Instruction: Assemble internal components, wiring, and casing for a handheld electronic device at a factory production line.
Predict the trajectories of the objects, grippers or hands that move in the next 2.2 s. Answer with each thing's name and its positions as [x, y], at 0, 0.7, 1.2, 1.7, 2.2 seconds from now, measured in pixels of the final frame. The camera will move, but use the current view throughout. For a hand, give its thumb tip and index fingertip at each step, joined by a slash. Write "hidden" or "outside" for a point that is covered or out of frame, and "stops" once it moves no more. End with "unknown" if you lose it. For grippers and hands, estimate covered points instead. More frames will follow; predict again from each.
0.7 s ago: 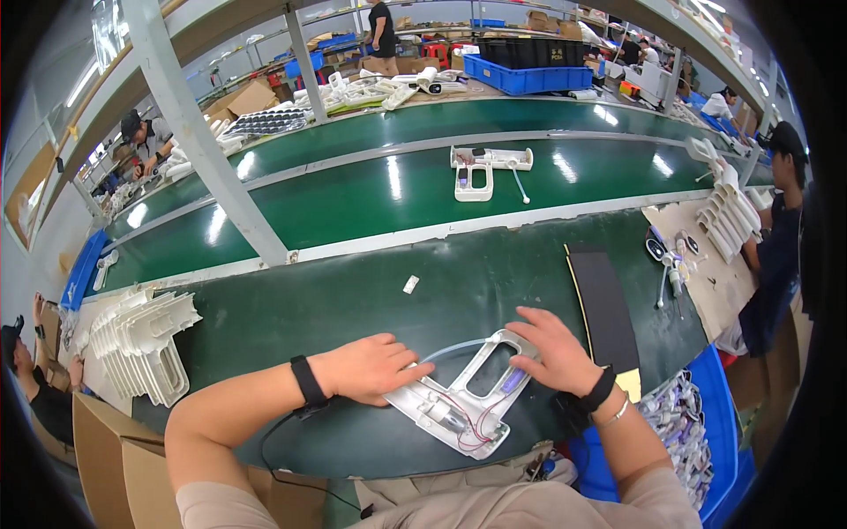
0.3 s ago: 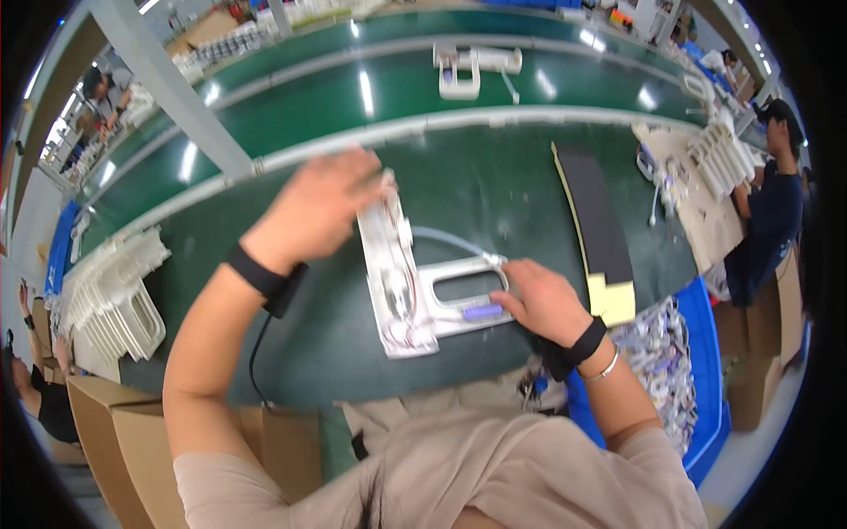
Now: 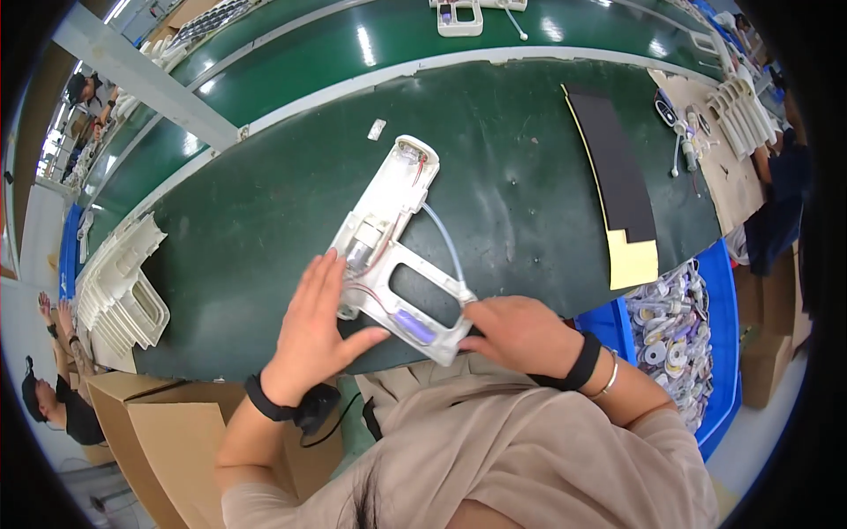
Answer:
left hand: [370, 324]/[334, 250] [333, 270]/[307, 224] [344, 281]/[320, 230] stops
right hand: [463, 342]/[477, 316] [462, 154]/[477, 156] [449, 176]/[476, 172] [457, 178]/[479, 173] [453, 179]/[478, 182]

